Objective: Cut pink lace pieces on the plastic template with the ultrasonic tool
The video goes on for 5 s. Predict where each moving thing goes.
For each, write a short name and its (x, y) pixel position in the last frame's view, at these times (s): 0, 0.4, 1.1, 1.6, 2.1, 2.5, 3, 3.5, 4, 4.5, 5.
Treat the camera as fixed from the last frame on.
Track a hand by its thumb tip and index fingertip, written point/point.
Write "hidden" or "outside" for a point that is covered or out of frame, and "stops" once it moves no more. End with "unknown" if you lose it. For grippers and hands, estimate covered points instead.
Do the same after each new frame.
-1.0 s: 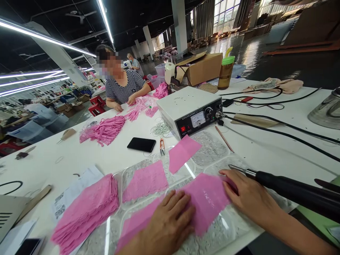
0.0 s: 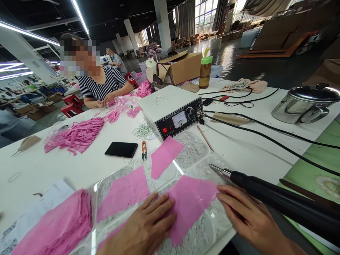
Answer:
pink lace fabric piece: (189, 203) (189, 203) (193, 201) (193, 201) (193, 201) (193, 201) (187, 202) (180, 208) stops
left hand: (167, 231)/(178, 217) (168, 227)/(178, 215) (198, 219)/(207, 199) (199, 211)/(212, 200) (202, 212)/(214, 196) (194, 216)/(202, 193) (160, 200)/(166, 199) (152, 220)/(161, 214) (155, 211)/(159, 203) (156, 209)/(160, 203) (155, 213)/(163, 203)
right hand: (229, 202)/(216, 196) (230, 201)/(217, 196) (229, 199)/(219, 193) (228, 199)/(221, 192) (229, 199)/(219, 189) (229, 197)/(222, 190) (224, 209)/(216, 205) (194, 182)/(192, 183) (183, 178)/(183, 182) (185, 176)/(184, 180) (192, 179)/(184, 178)

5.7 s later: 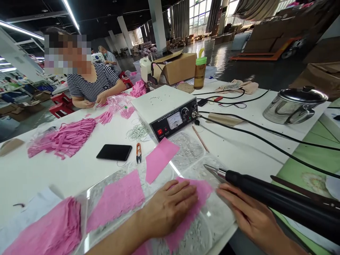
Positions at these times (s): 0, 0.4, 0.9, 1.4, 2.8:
black ultrasonic hand tool: (275, 197) (275, 197) (275, 197) (276, 191) (271, 188)
left hand: (189, 210)/(198, 199) (192, 210)/(201, 198) (193, 211)/(201, 200) (194, 212)/(201, 203) (194, 214)/(201, 206)
right hand: (234, 202)/(217, 192) (232, 200)/(210, 187) unknown

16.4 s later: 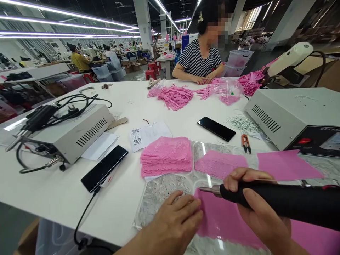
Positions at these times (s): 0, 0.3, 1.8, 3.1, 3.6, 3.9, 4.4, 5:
black ultrasonic hand tool: (276, 200) (271, 199) (244, 202) (248, 206) (323, 208) (315, 204) (304, 201) (332, 203)
left hand: (199, 222)/(204, 215) (199, 224)/(204, 216) (188, 247)/(191, 231) (179, 250)/(185, 241) (197, 217)/(206, 203) stops
right hand: (241, 184)/(249, 183) (238, 183)/(244, 183) (232, 192)/(242, 190) (247, 198)/(251, 194) (279, 190)/(284, 186) (272, 187)/(276, 186) (263, 185)/(267, 185) (292, 189)/(297, 187)

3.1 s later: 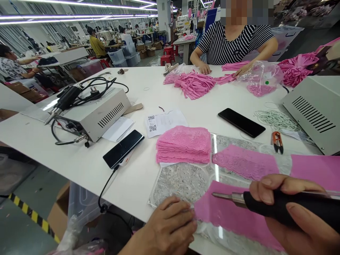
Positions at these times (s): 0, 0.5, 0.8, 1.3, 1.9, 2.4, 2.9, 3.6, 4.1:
black ultrasonic hand tool: (284, 208) outside outside outside outside outside outside hidden outside
left hand: (194, 232)/(200, 225) (212, 206)/(223, 196) (212, 206)/(223, 194) (212, 207)/(222, 193) (211, 205)/(222, 194) (212, 203)/(221, 192) (265, 254)/(264, 232) outside/(279, 250) outside/(278, 249)
right hand: (286, 199)/(291, 195) (334, 197)/outside (322, 193)/(330, 192) (309, 188)/(315, 189) outside outside outside outside outside

